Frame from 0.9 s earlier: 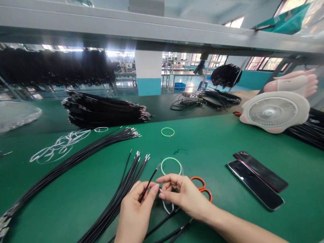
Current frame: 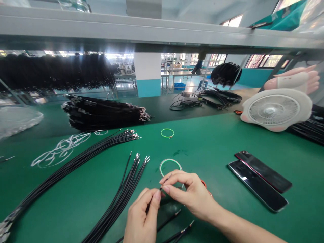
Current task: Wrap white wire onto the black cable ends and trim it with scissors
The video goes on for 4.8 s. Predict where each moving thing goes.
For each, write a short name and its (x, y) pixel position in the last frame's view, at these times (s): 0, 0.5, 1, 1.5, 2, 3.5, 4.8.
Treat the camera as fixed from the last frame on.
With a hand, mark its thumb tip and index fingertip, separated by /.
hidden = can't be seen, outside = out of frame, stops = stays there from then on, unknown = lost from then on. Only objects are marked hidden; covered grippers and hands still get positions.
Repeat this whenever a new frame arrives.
black cable with metal tip: (148, 207) (150, 206) (157, 200) (155, 214) (156, 217) (155, 210) (159, 187)
thin white wire coil: (182, 187) (180, 175) (177, 165) (174, 160) stops
left hand: (160, 189)/(164, 205) (160, 193)/(156, 181) (163, 195)/(166, 185) (161, 197)/(170, 185) (162, 199)/(168, 181) (163, 193)/(170, 179) (161, 181)/(159, 181)
right hand: (162, 186)/(163, 190) (166, 186)/(169, 192) (169, 185)/(175, 192) (169, 184)/(175, 189) (169, 182)/(173, 189) (169, 184)/(174, 189) (164, 184)/(163, 193)

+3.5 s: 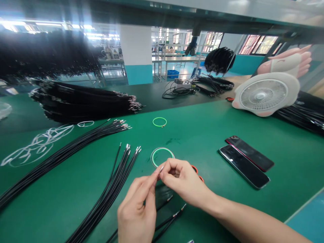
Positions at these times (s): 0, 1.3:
black cable with metal tip: (144, 202) (149, 177)
left hand: (154, 184)/(161, 169) (152, 172)/(150, 171)
right hand: (160, 174)/(165, 179) (154, 175)/(154, 183)

